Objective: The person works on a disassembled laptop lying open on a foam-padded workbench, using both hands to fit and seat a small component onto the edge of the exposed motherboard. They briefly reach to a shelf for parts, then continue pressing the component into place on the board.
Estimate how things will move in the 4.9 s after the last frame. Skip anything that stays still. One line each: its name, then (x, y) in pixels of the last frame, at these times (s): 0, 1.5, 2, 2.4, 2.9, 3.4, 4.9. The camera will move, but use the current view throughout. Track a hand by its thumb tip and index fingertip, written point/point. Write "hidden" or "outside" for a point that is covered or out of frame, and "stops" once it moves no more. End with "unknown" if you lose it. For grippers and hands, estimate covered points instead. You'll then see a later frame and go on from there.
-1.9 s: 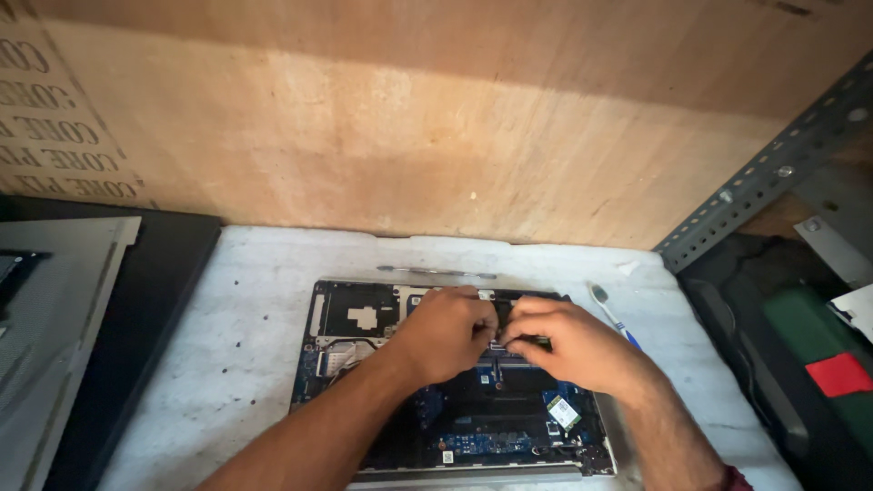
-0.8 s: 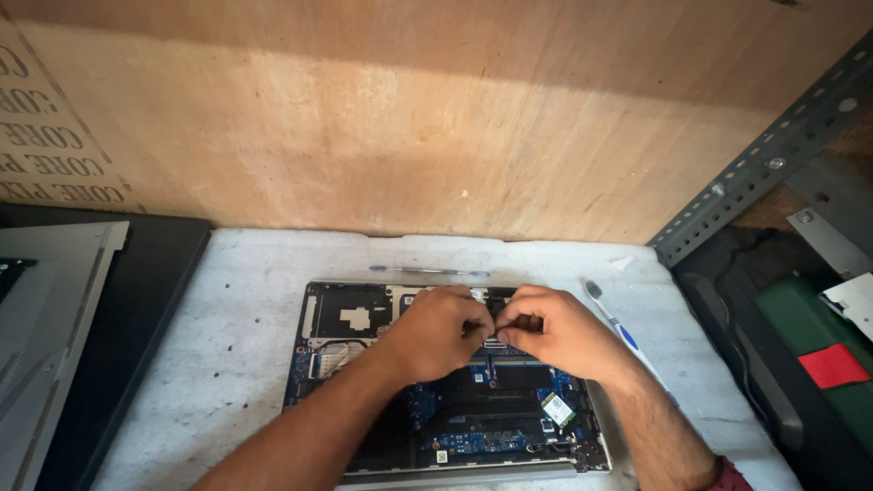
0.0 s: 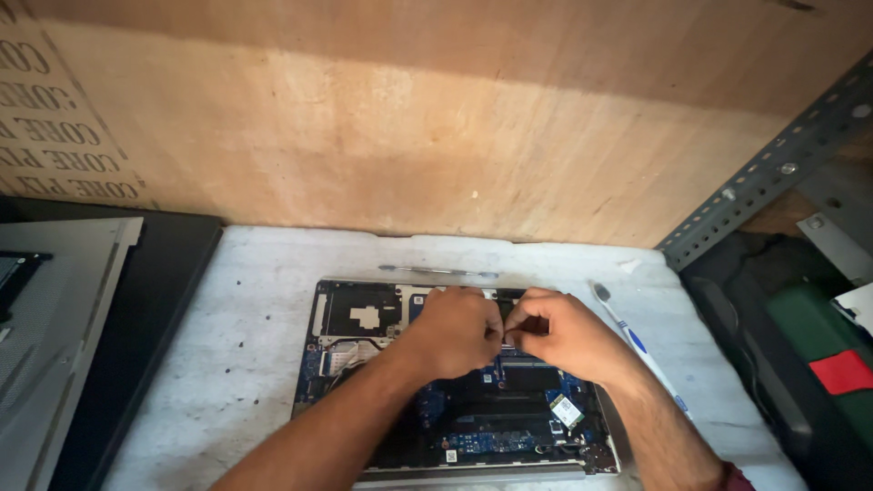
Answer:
left hand: (489, 345)/(492, 341) (477, 354)/(487, 333) (478, 348)/(490, 331) (494, 339)/(491, 333) (493, 331)/(490, 328) (493, 335)/(492, 328) (498, 329)/(496, 319)

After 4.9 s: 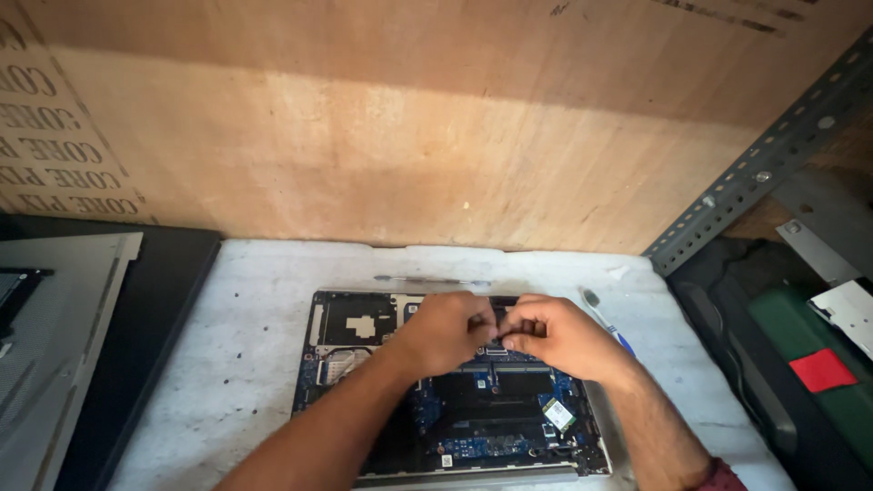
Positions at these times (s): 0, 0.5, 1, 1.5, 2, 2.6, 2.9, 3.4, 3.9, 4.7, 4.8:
left hand: (491, 336)/(489, 327) (485, 349)/(483, 344) (488, 348)/(480, 347) (487, 353)/(481, 342) (480, 356)/(481, 343) (479, 347)/(482, 350) (479, 346)/(480, 349) (478, 345)/(481, 345) (484, 359)/(475, 359) (482, 368)/(481, 371) (482, 368)/(484, 367)
right hand: (506, 346)/(504, 339) (504, 349)/(504, 346) (509, 349)/(507, 345) (507, 351)/(507, 348) (509, 353)/(510, 348) (504, 353)/(506, 348) (505, 352)/(509, 349) (502, 351)/(506, 347) (506, 353)/(507, 348) (510, 373)/(508, 361) (511, 374)/(506, 362)

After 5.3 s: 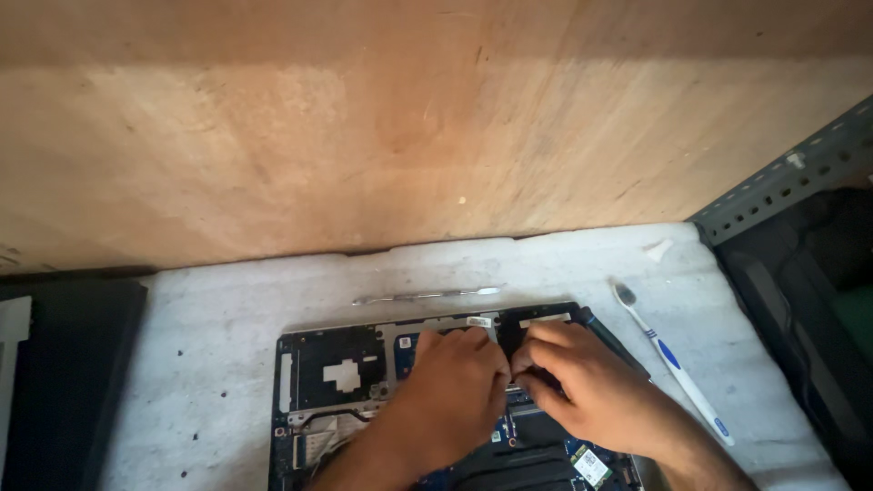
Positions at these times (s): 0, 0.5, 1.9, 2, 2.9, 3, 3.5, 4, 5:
left hand: (502, 382)/(500, 384) (488, 384)/(496, 390) (491, 387)/(497, 386) (488, 388)/(496, 388) (492, 398)/(498, 399) (491, 401)/(499, 400) (495, 406)/(500, 402) (492, 405)/(499, 401) (490, 367)/(494, 374)
right hand: (524, 390)/(520, 375) (523, 389)/(519, 374) (523, 386)/(523, 376) (525, 387)/(526, 380) (533, 396)/(530, 390) (535, 400)/(529, 392) (539, 400)/(532, 391) (539, 403)/(529, 394) (529, 368)/(524, 364)

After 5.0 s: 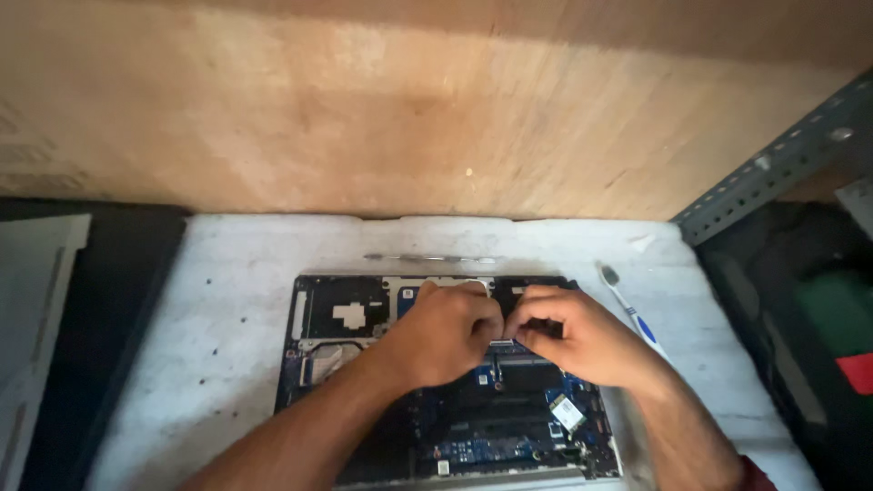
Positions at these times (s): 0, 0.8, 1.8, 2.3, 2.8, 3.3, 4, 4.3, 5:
left hand: (484, 334)/(488, 340) (486, 323)/(489, 327) (487, 325)/(488, 330) (499, 334)/(488, 324) (503, 332)/(494, 319) (492, 290)/(497, 287) (490, 331)/(496, 313) (490, 331)/(494, 313) (504, 343)/(526, 329)
right hand: (520, 340)/(515, 336) (507, 327)/(505, 322) (506, 328)/(507, 324) (512, 321)/(503, 315) (514, 325)/(515, 319) (532, 288)/(531, 285) (573, 284)/(539, 279) (576, 300)/(546, 302) (565, 314)/(542, 320)

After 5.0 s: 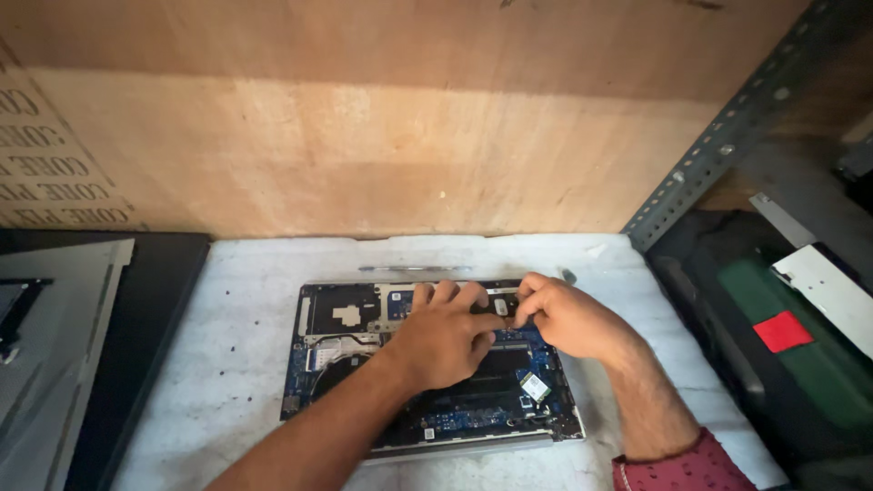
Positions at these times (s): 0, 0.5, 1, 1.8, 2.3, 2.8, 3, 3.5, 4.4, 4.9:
small wireless card with white label: (535, 386) (535, 386) (535, 386) (538, 386) (542, 391) (556, 388) (557, 385) (558, 390) (552, 391) (553, 398)
left hand: (483, 343)/(502, 330) (452, 303)/(462, 296) (409, 311)/(414, 307) (516, 399)/(548, 369) (527, 403)/(546, 396) (553, 396)/(561, 364) (549, 394)/(552, 371) (550, 395)/(558, 373) (544, 389)/(550, 376) (546, 402)/(550, 381)
right hand: (538, 319)/(518, 325) (522, 323)/(487, 324) (504, 320)/(478, 324) (558, 392)/(569, 359) (567, 425)/(576, 393) (566, 431)/(569, 411) (569, 429)/(574, 407) (568, 425)/(571, 410) (558, 436)/(566, 422) (564, 440)/(568, 427)

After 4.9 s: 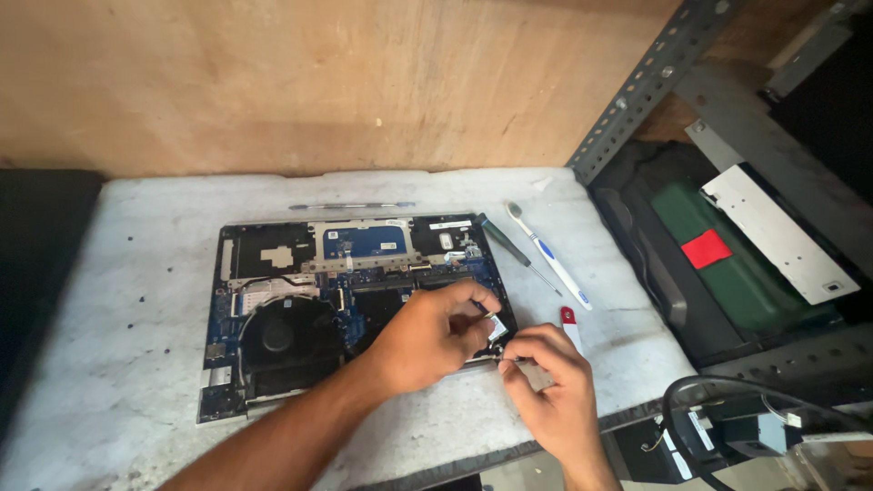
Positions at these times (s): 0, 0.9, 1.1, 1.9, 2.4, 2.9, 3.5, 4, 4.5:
left hand: (487, 332)/(492, 312) (491, 335)/(494, 317) (493, 333)/(496, 317) (502, 352)/(501, 313) (501, 351)/(492, 317) (498, 350)/(485, 318) (494, 340)/(501, 320) stops

